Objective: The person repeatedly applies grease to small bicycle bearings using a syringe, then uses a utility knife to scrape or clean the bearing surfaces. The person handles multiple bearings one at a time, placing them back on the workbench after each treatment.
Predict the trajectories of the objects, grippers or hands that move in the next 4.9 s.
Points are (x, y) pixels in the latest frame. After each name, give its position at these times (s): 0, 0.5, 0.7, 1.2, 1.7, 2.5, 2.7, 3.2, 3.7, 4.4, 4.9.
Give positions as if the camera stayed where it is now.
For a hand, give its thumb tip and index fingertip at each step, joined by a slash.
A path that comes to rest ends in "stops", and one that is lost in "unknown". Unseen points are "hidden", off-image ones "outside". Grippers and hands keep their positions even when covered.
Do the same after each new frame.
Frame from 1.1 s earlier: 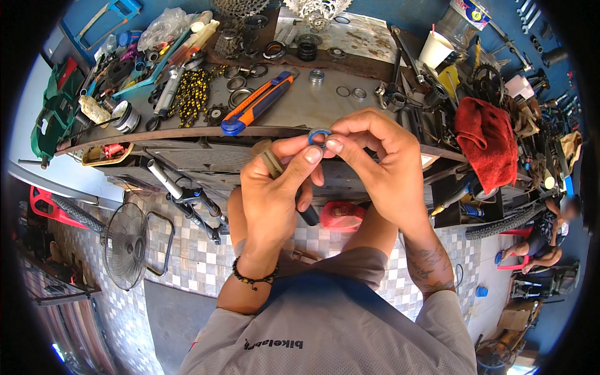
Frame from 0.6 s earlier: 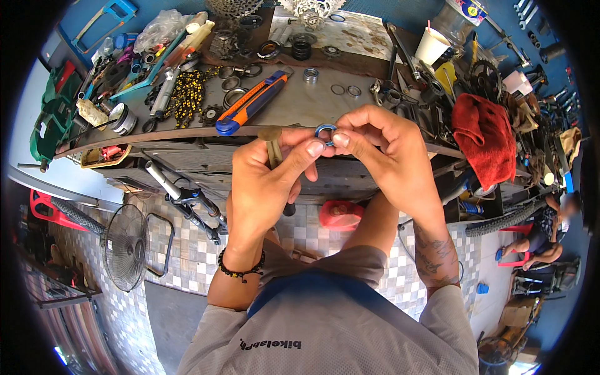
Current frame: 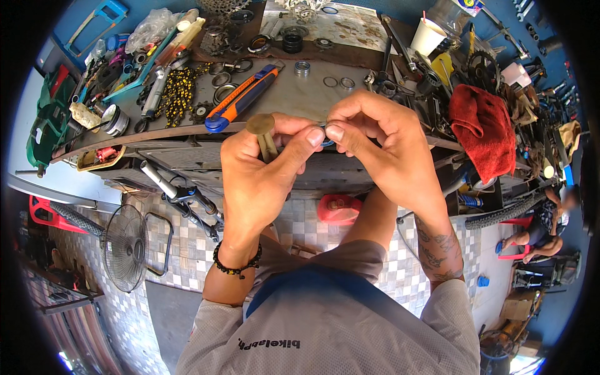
small blue-sealed bearing: (325, 137) (320, 140) (324, 145) (302, 59) (301, 66) stops
grease syringe with brass plunger: (269, 153) (287, 156) (272, 155) (236, 181) (243, 178) (280, 157) (332, 153) (466, 129) (469, 129) (471, 138) (469, 129)
thin metal ring: (330, 82) (330, 82) (330, 82) (330, 82) (331, 82) (333, 110) (392, 133) (501, 137) hidden hidden (512, 140)
red rag: (482, 129) (482, 129) (482, 129) (482, 129) (482, 129) (482, 129) (482, 129) (493, 130) (495, 126) (498, 127) (499, 129)
left hand: (313, 130)/(312, 131) (320, 144)/(311, 143) (313, 139)/(310, 144) (227, 133)/(263, 147) (240, 136)/(271, 155) (311, 127)/(311, 122) (367, 123)/(365, 125) (485, 132)/(484, 127) (493, 137)/(489, 135) (497, 143)/(497, 137) (496, 134)/(494, 132)
right hand: (331, 129)/(335, 127) (321, 132)/(329, 136) (323, 130)/(323, 136) (312, 58)/(312, 50) (335, 85)/(339, 74) (345, 108)/(343, 100) (415, 133)/(420, 122) (499, 167)/(500, 166) (495, 142)/(499, 139) (507, 141)/(508, 139) (509, 150)/(511, 138)

